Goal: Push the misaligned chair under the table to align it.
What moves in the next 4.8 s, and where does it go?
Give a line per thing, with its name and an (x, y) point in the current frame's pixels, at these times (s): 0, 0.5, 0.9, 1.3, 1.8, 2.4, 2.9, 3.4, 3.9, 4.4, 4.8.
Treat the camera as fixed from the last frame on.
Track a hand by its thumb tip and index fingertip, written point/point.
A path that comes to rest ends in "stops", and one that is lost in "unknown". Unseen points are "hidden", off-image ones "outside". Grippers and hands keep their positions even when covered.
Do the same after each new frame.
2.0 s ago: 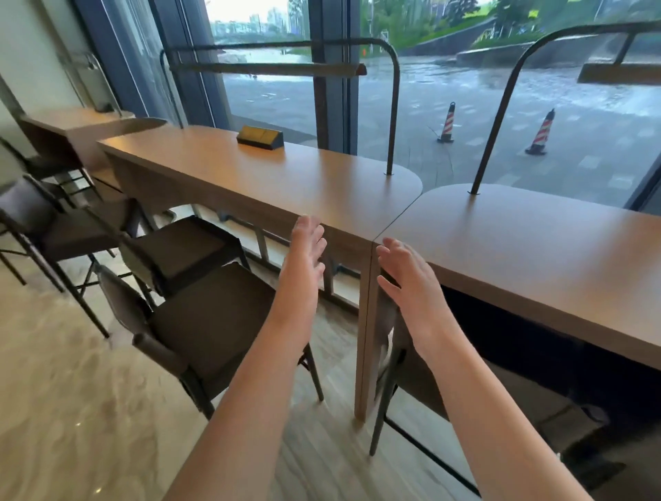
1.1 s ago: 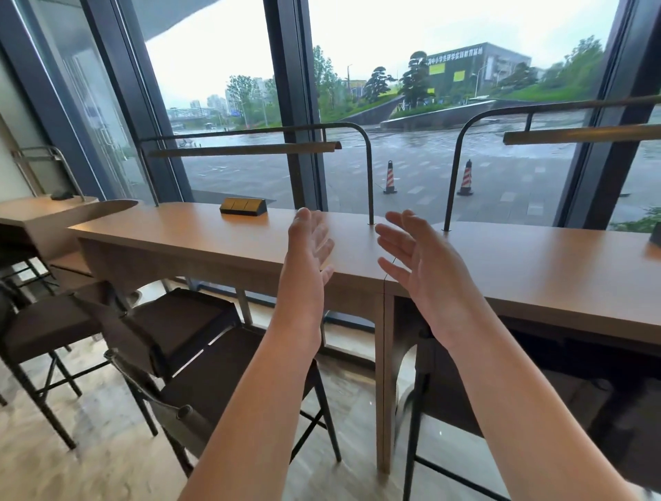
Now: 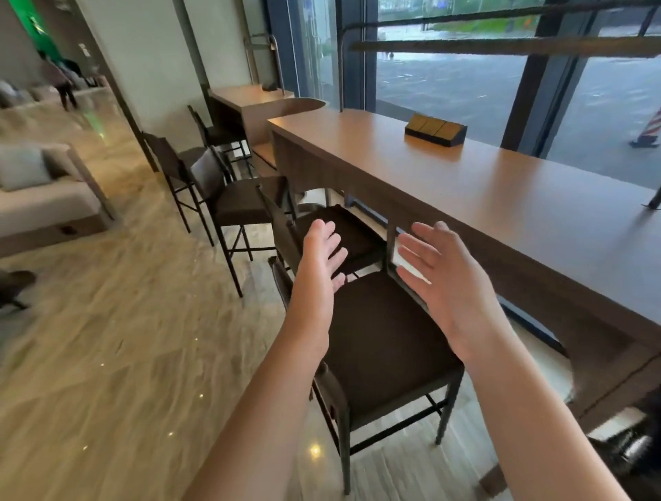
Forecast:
dark brown bar chair: (384, 346) (384, 346) (384, 346) (384, 346) (384, 346) (355, 328) (359, 326) (385, 327) (416, 332) (420, 333) (414, 333)
left hand: (315, 223)/(331, 218) (279, 233)/(297, 237) (278, 243)/(297, 250) (267, 253)/(290, 261) (280, 303)/(282, 309) (298, 315)/(294, 326) (298, 329)/(301, 325) (354, 341)/(355, 332) (416, 356)/(417, 349) (414, 349)/(416, 352) (377, 331)/(380, 344)
right hand: (429, 225)/(410, 222) (365, 230)/(365, 233) (343, 258)/(345, 258) (330, 276)/(334, 279) (337, 338)/(349, 348) (327, 357)/(328, 369) (336, 362)/(340, 370) (411, 362)/(412, 367) (482, 365)/(486, 379) (494, 366)/(489, 377) (432, 352)/(431, 372)

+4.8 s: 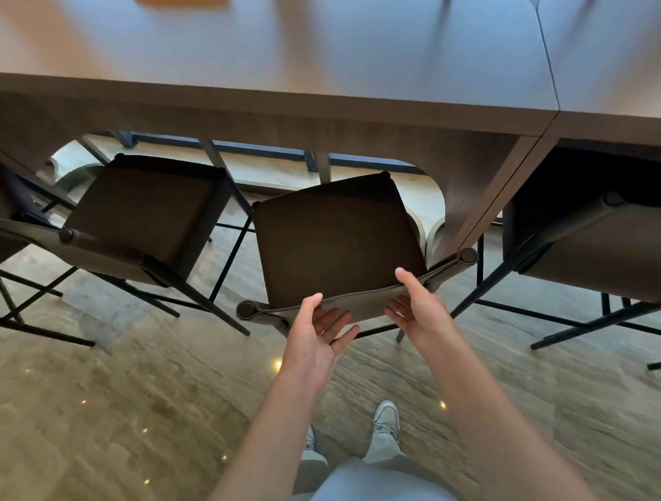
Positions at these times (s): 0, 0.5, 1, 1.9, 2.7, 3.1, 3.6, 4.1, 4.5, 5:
dark brown bar chair: (336, 250) (289, 259) (291, 252) (312, 229) (287, 165) (279, 166) (280, 168) (302, 166) (327, 171) (341, 169)
left hand: (326, 296)/(335, 304) (226, 314)/(235, 324) (244, 303)/(267, 319) (258, 267)/(281, 265) (235, 185)/(247, 189) (227, 179)/(243, 188) (200, 176)/(249, 202) (287, 189)/(295, 202) (307, 214)/(314, 214) (323, 215)/(330, 206)
right hand: (392, 271)/(395, 286) (293, 304)/(305, 310) (324, 278)/(333, 286) (342, 280)/(341, 272) (300, 218)/(300, 211) (290, 216)/(297, 212) (319, 204)/(326, 217) (393, 211)/(387, 220) (390, 205)/(387, 219) (406, 200)/(406, 211)

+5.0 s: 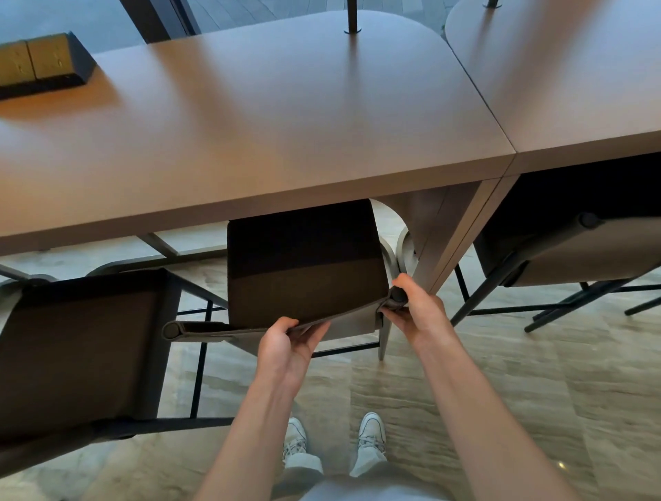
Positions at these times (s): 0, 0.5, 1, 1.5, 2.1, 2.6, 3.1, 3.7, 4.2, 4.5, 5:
dark brown bar chair: (306, 271) (315, 260) (321, 260) (323, 258) (316, 259) (313, 260) (307, 255) (303, 244) stops
left hand: (301, 324)/(304, 308) (331, 285)/(336, 273) (338, 285)/(343, 283) (274, 299)/(284, 304) (234, 293)/(240, 291) (217, 283)/(227, 284) (190, 275)/(200, 277) outside/(5, 300) outside outside outside
right hand: (388, 281)/(390, 289) (410, 236)/(412, 241) (421, 232)/(420, 245) (341, 272)/(350, 277) (308, 283)/(305, 274) (292, 272)/(293, 274) (286, 262)/(286, 268) (147, 248)/(127, 249) outside outside outside

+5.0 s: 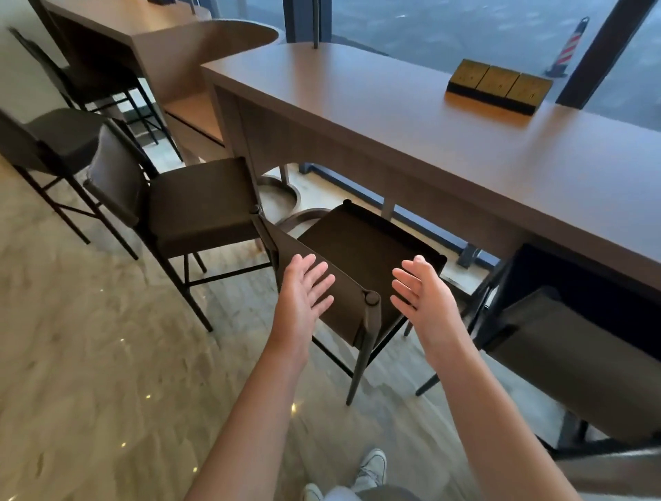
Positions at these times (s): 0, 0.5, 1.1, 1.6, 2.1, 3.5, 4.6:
dark brown bar chair: (356, 263) (356, 263) (356, 263) (358, 259) (365, 259) (394, 256) (391, 256)
left hand: (297, 257)/(316, 254) (296, 253)/(300, 260) (316, 252)/(311, 260) (324, 254)/(321, 263) (337, 267)/(339, 260) (382, 248)/(377, 256) (337, 233)/(328, 248)
right hand: (410, 259)/(401, 262) (381, 248)/(379, 251) (373, 288)/(369, 305) (370, 286)/(371, 296) (391, 286)/(393, 294) (442, 256)/(438, 272) (405, 246)/(404, 255)

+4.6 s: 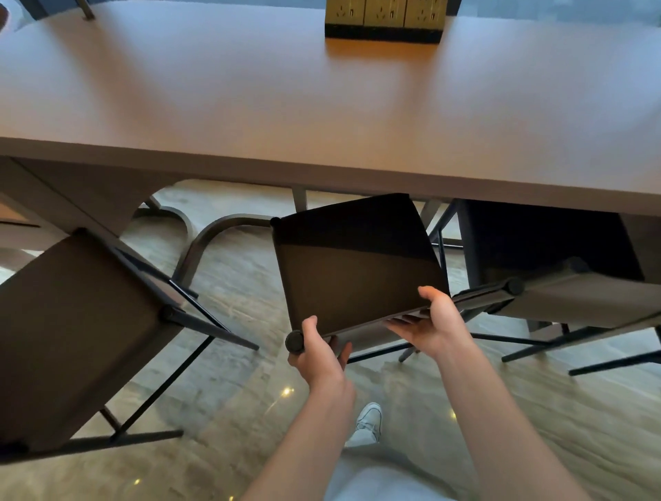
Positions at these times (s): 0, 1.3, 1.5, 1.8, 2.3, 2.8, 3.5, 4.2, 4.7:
dark brown bar chair: (356, 267) (341, 249) (340, 249) (342, 249) (349, 248) (354, 248) (358, 237) (361, 227) (361, 227)
left hand: (316, 317)/(309, 333) (260, 248)/(260, 249) (263, 244)/(260, 249) (304, 255)/(304, 251) (325, 246)/(324, 237) (333, 253)/(335, 250) (282, 241)/(297, 246) (168, 207)/(202, 200) (1, 227)/(61, 212)
right hand: (411, 290)/(406, 295) (360, 270)/(359, 263) (361, 263)/(361, 261) (381, 264)/(379, 264) (400, 251)/(404, 251) (408, 250)/(416, 254) (393, 240)/(393, 243) (292, 228)/(301, 216) (160, 229)/(178, 216)

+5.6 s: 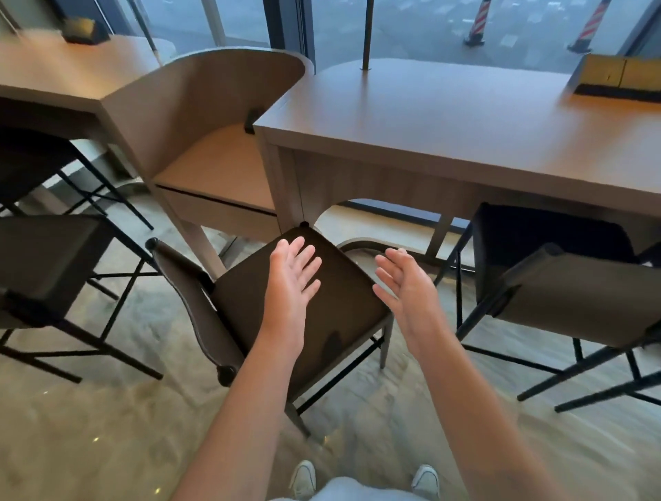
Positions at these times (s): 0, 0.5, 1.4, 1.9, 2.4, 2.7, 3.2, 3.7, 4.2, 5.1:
dark brown bar chair: (315, 310) (315, 310) (315, 310) (291, 297) (294, 296) (311, 293) (347, 280) (362, 273) (365, 287) (362, 285)
left hand: (283, 244)/(304, 236) (206, 261)/(239, 255) (176, 283)/(188, 295) (202, 305)/(208, 317) (201, 324)/(206, 324) (238, 329)/(235, 327) (339, 307)/(339, 301) (375, 295)/(376, 290) (383, 324)/(388, 319) (284, 286)/(300, 299)
right hand: (397, 255)/(386, 249) (318, 281)/(319, 278) (276, 346)/(280, 347) (245, 368)/(246, 379) (250, 362)/(255, 368) (300, 355)/(305, 362) (403, 315)/(406, 322) (434, 298)/(437, 304) (447, 322)/(450, 328) (328, 318)/(326, 315)

